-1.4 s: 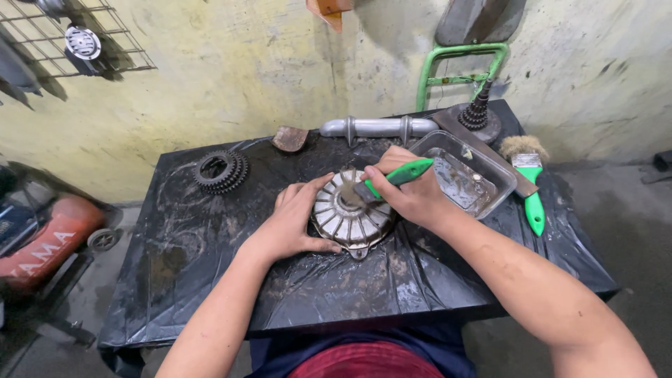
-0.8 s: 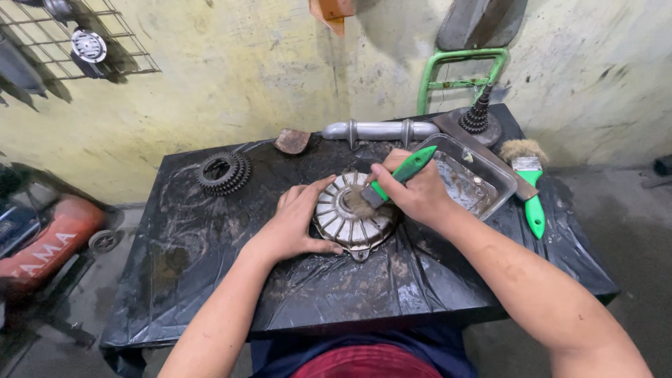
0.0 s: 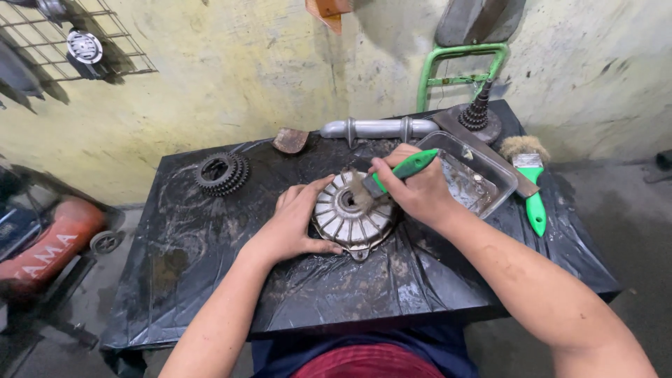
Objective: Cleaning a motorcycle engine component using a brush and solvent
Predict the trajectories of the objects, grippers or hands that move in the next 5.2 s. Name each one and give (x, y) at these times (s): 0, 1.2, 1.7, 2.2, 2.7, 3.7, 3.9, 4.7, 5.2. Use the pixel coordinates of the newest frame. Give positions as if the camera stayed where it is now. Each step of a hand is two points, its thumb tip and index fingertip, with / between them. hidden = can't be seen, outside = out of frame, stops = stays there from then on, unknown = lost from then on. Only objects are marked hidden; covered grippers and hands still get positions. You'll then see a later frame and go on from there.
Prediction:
green-handled paintbrush with dirty bristles: (388, 177) (398, 183) (387, 187) (379, 195) (381, 199) (387, 195) (402, 167) (388, 158) (396, 159)
right hand: (372, 158)/(381, 181) (382, 161)/(386, 185) (365, 169)/(373, 197) (358, 187)/(364, 205) (360, 199)/(365, 210) (371, 185)/(379, 208) (388, 149)/(405, 178) (375, 161)/(384, 165) (382, 154)/(398, 174)

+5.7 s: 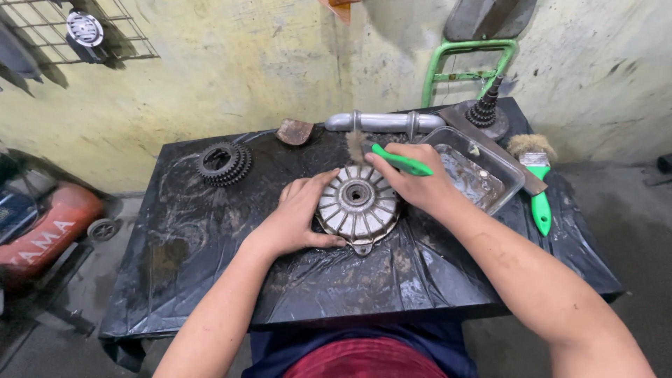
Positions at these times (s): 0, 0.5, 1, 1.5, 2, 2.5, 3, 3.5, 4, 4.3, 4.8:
green-handled paintbrush with dirty bristles: (386, 156) (374, 169) (363, 163) (389, 188) (385, 197) (359, 212) (377, 215) (387, 210) (398, 199) (394, 193) (393, 198)
left hand: (346, 247)/(338, 170) (342, 246)/(320, 157) (343, 249)/(319, 155) (345, 248)/(324, 157) (345, 247)/(325, 158) (341, 247)/(319, 158) (346, 250)/(334, 165) (346, 251)/(344, 178) (346, 249)/(339, 183) stops
right hand: (373, 156)/(387, 172) (358, 172)/(375, 182) (351, 165)/(368, 174) (368, 188)/(397, 199) (363, 198)/(391, 211) (337, 210)/(363, 218) (354, 213)/(386, 221) (364, 210)/(395, 219) (377, 204)/(401, 214) (370, 190)/(397, 204) (372, 197)/(396, 211)

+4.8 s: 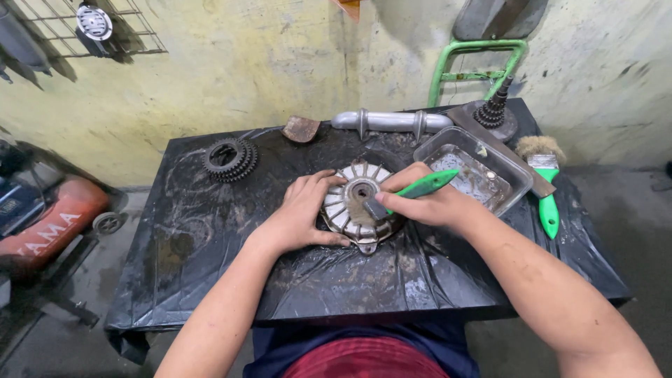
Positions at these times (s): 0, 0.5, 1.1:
right hand: (379, 196)/(403, 211) (381, 192)/(407, 207) (390, 213)/(420, 205)

